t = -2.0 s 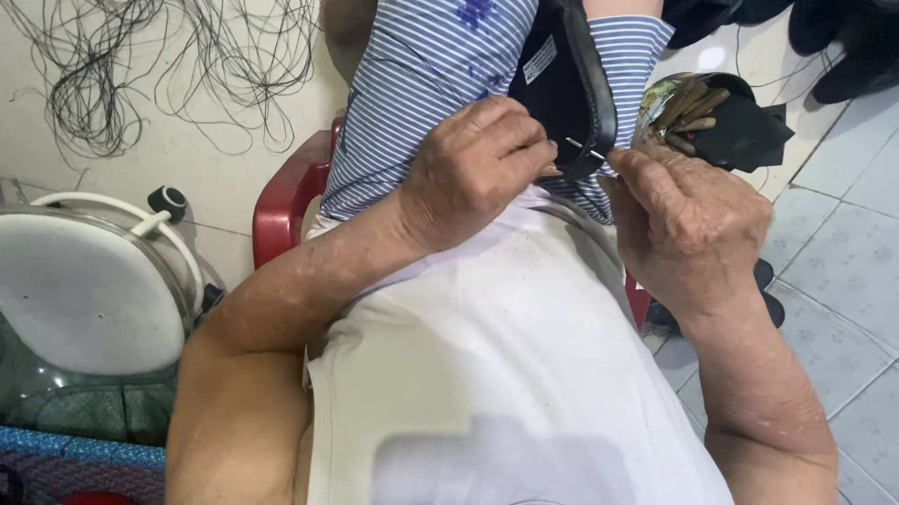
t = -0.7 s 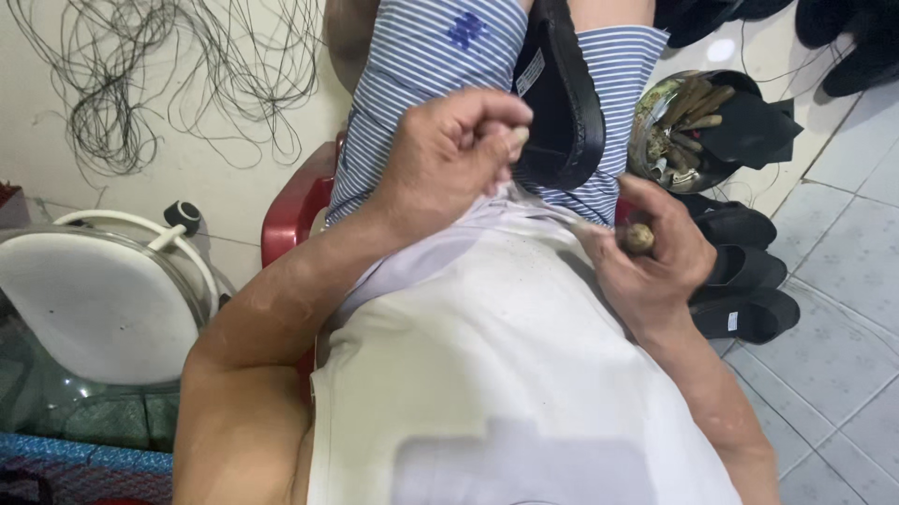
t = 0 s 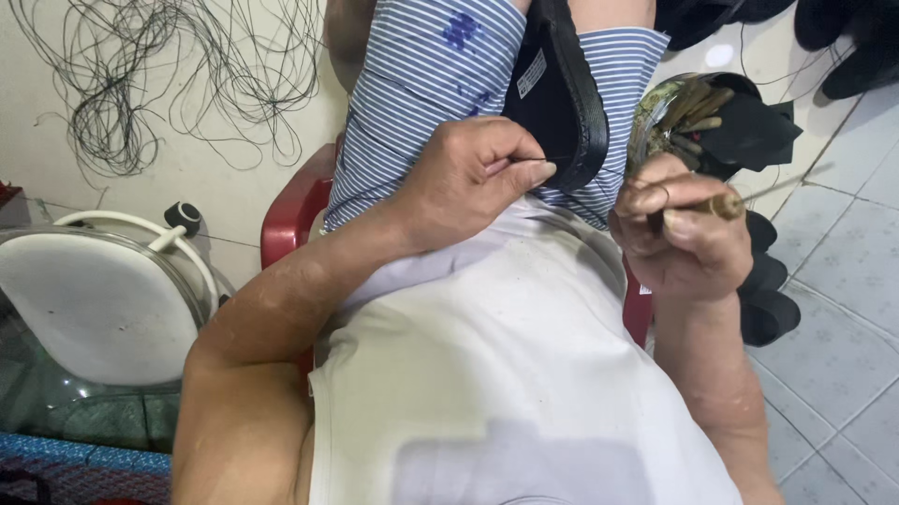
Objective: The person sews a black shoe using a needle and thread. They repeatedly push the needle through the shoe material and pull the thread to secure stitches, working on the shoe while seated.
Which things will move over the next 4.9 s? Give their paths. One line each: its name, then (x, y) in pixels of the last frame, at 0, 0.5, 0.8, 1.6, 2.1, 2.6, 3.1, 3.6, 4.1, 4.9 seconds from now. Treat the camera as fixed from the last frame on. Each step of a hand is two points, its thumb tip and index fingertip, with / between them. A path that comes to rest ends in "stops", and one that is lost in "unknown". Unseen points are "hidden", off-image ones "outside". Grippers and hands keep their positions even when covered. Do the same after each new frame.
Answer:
black shoe: (556, 95) (556, 95) (556, 95) (556, 95) (556, 95) (558, 80) (557, 84) (542, 79) (550, 85) (550, 85)
wooden-handled stitching awl: (726, 206) (842, 111) (867, 128) (671, 154) (661, 188) (608, 171) (617, 171) (564, 158) (592, 171) (635, 253)
black stitching thread: (534, 160) (534, 141) (418, 103) (422, 100) (427, 97) (407, 106) (407, 106) (407, 106) (542, 173) (581, 166)
left hand: (552, 169)/(538, 175) (514, 129)/(494, 170) (320, 29)/(310, 21) (553, 58)/(535, 102) (355, 68)/(367, 55) (581, 180)/(560, 120) (574, 180)/(561, 128) (556, 179)/(545, 126) (533, 187)/(527, 197) (565, 141)/(563, 130)
right hand: (669, 225)/(644, 203) (771, 89)/(784, 93) (840, 130)/(857, 118) (621, 152)/(623, 194) (670, 199)/(653, 164) (620, 186)/(621, 170) (637, 169)/(623, 178) (571, 159)/(576, 162) (599, 163)/(600, 166) (639, 262)/(638, 252)

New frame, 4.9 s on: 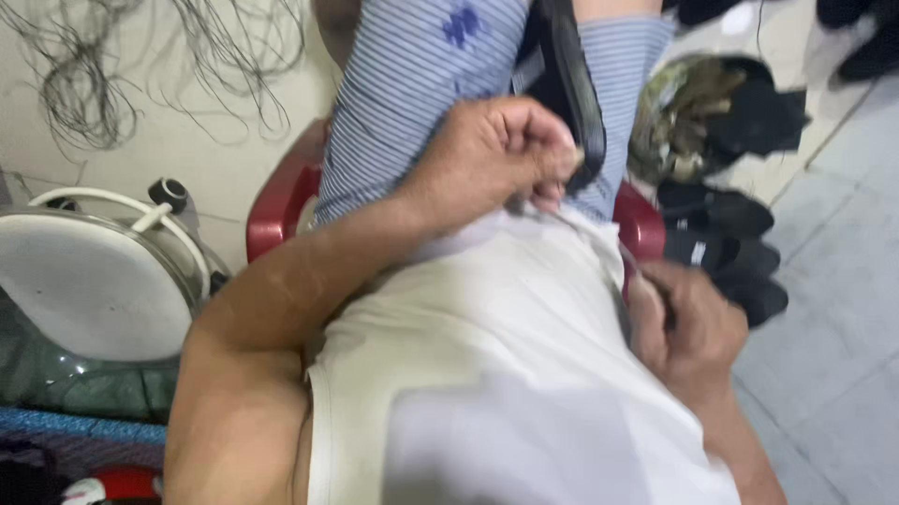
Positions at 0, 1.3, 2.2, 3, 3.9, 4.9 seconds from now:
wooden-handled stitching awl: (635, 269) (654, 194) (682, 218) (707, 196) (827, 129) (672, 184)
black stitching thread: (584, 177) (586, 162) (616, 165) (611, 173) (455, 141) (573, 181)
left hand: (570, 159)/(568, 144) (573, 156)/(571, 144) (536, 148)/(515, 161) (531, 175)/(519, 145) (384, 115)/(385, 153) (533, 102)/(512, 146)
right hand: (638, 279)/(637, 268) (594, 189)/(604, 202) (628, 208)/(637, 176) (634, 215)/(618, 185) (870, 70)/(866, 92) (608, 174)/(592, 194)

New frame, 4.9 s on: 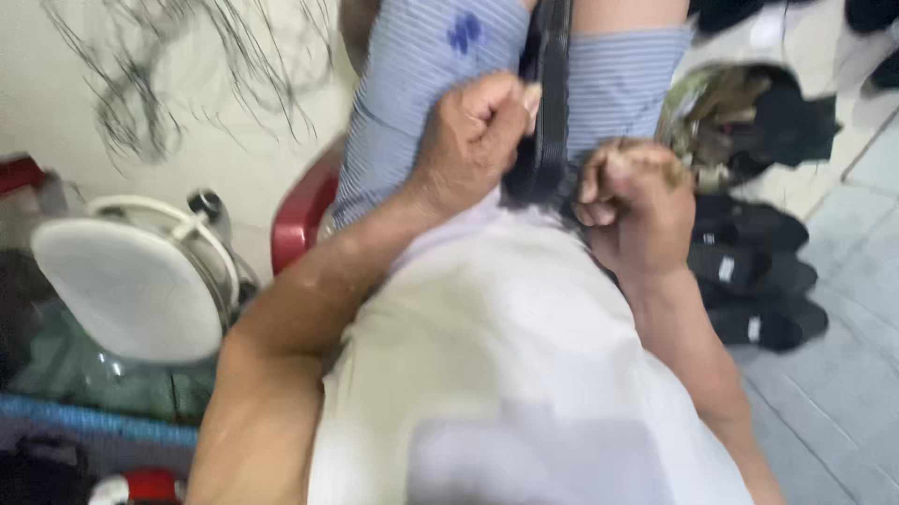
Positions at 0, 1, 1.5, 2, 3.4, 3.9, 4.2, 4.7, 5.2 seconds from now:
black shoe: (545, 98) (538, 100) (537, 114) (549, 126) (554, 123) (546, 136) stops
wooden-handled stitching awl: (674, 171) (658, 253) (624, 248) (577, 225) (573, 212) (582, 212) (582, 211) (621, 280) (646, 304)
black stitching thread: (573, 171) (593, 209) (481, 191) (389, 177) (389, 177) (536, 190) (537, 193) (577, 233) (582, 248)
left hand: (530, 93)/(512, 138) (566, 235)/(564, 216) (232, 128)/(199, 115) (548, 234)/(540, 182) (551, 230)/(540, 167) (513, 186)/(534, 173) (535, 193)/(539, 184) (537, 186)/(537, 164) (546, 194)/(546, 213)
right hand: (607, 162)/(595, 186) (599, 205)/(602, 230) (613, 252)/(623, 222) (581, 245)/(590, 236) (576, 216)/(584, 214) (590, 213)/(591, 214) (582, 215)/(592, 218) (601, 282)/(619, 264) (579, 306)/(594, 311)

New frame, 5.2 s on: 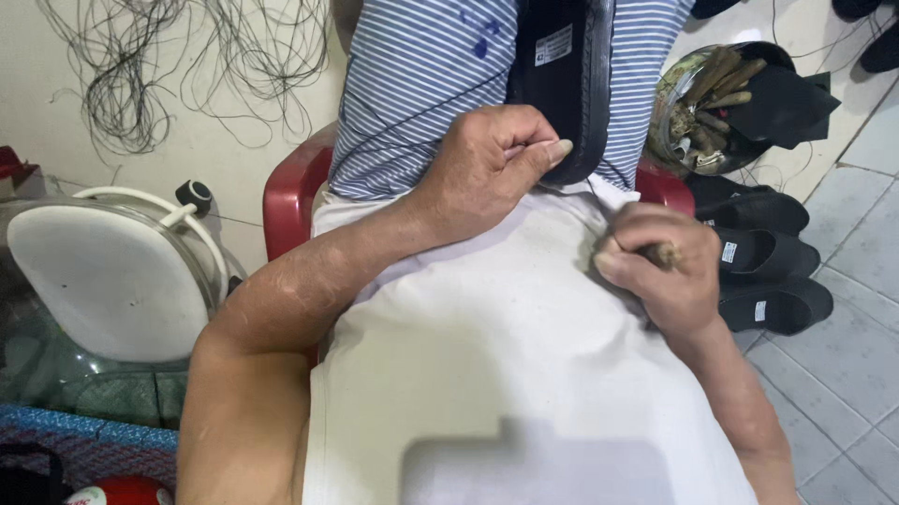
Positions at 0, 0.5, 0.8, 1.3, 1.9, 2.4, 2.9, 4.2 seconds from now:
black shoe: (565, 70) (565, 70) (565, 70) (565, 70) (565, 70) (565, 70) (560, 61) (544, 62)
wooden-handled stitching awl: (663, 255) (719, 165) (696, 159) (855, 139) (661, 145) (638, 191) (596, 171) (585, 156)
black stitching thread: (596, 196) (585, 173) (587, 158) (614, 148) (571, 171) (411, 124) (562, 99) (562, 99)
left hand: (558, 138)/(558, 160) (547, 174)/(530, 191) (546, 165)/(535, 190) (429, 118)/outside (515, 146)/(511, 170) (287, 42)/(298, 64) (562, 186)/(555, 128) (543, 176)/(528, 167)
right hand: (593, 262)/(608, 269) (655, 195)/(622, 173) (618, 145)/(619, 143) (812, 114)/(821, 103) (624, 154)/(618, 173) (626, 188)/(629, 160) (618, 191)/(611, 176) (604, 151)/(599, 148)

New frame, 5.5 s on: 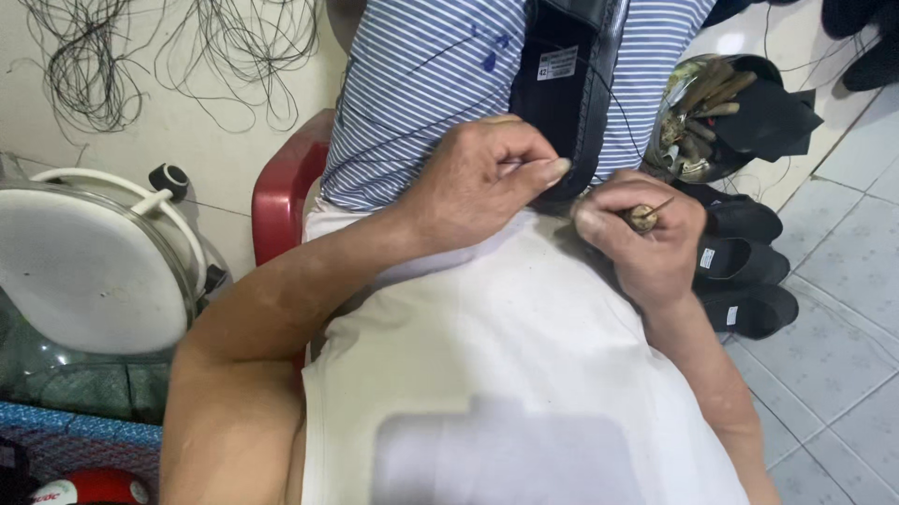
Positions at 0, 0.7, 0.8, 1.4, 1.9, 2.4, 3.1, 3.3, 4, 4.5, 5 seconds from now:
wooden-handled stitching awl: (642, 219) (636, 206) (634, 199) (802, 167) (685, 152) (683, 193) (603, 180) (613, 181) (583, 171) (589, 169) (660, 237)
black stitching thread: (612, 101) (550, 184) (556, 176) (617, 168) (601, 166) (486, 148) (391, 158) (391, 158) (382, 127) (539, 159) (610, 192)
left hand: (561, 165)/(561, 172) (557, 202)/(540, 214) (557, 191)/(549, 200) (431, 123)/outside (523, 129)/(535, 170) (444, 132)/(460, 138) (564, 203)/(557, 139) (564, 198)/(563, 140) (541, 187)/(526, 174) (544, 162)/(533, 155) (560, 129)/(559, 112)
right hand: (567, 214)/(581, 214) (563, 212)/(561, 181) (563, 190)/(563, 186) (753, 142)/(748, 151) (661, 158)/(643, 185) (680, 213)/(652, 159) (622, 194)/(617, 182) (643, 189)/(622, 188) (595, 167)/(600, 164) (599, 171)/(595, 162) (646, 243)/(651, 218)

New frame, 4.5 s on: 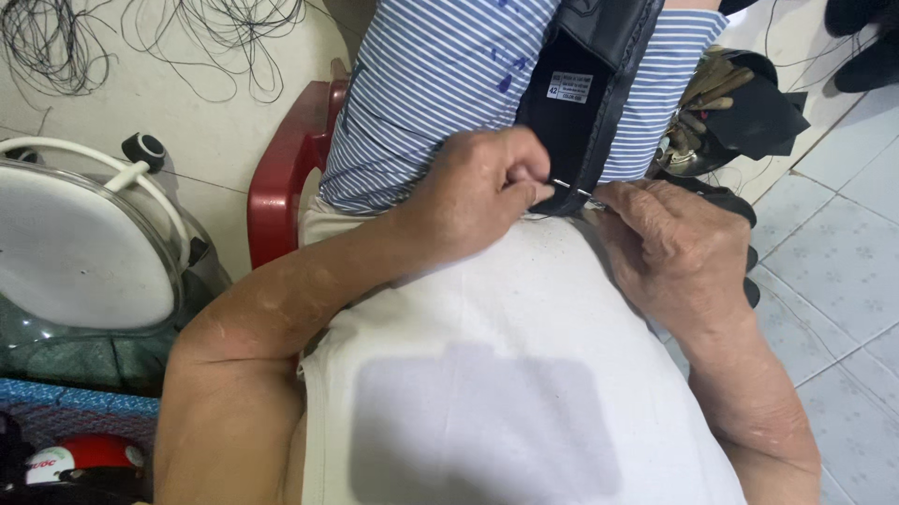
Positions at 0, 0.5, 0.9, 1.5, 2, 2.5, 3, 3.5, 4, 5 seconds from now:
wooden-handled stitching awl: (593, 198) (652, 265) (683, 270) (650, 227) (833, 164) (705, 190) (714, 213) (610, 201) (620, 198) (600, 186)
black stitching thread: (545, 182) (611, 222) (608, 221) (549, 196) (460, 139) (618, 180) (611, 199) (502, 178) (518, 170) (557, 152)
left hand: (550, 187)/(540, 181) (570, 163)/(571, 143) (572, 171)/(569, 194) (573, 216)/(551, 232) (358, 61)/(375, 74) (579, 185)/(576, 214) (605, 192)/(624, 195) (275, 83)/(247, 81) (575, 214)/(578, 156) (553, 150)/(568, 135)
right hand: (603, 200)/(600, 192) (639, 270)/(645, 245) (618, 284)/(624, 282) (576, 226)/(573, 200) (865, 113)/(862, 131) (675, 196)/(649, 155) (651, 207)/(650, 228) (641, 215)/(624, 201) (644, 217)/(634, 205) (615, 195)/(605, 179)

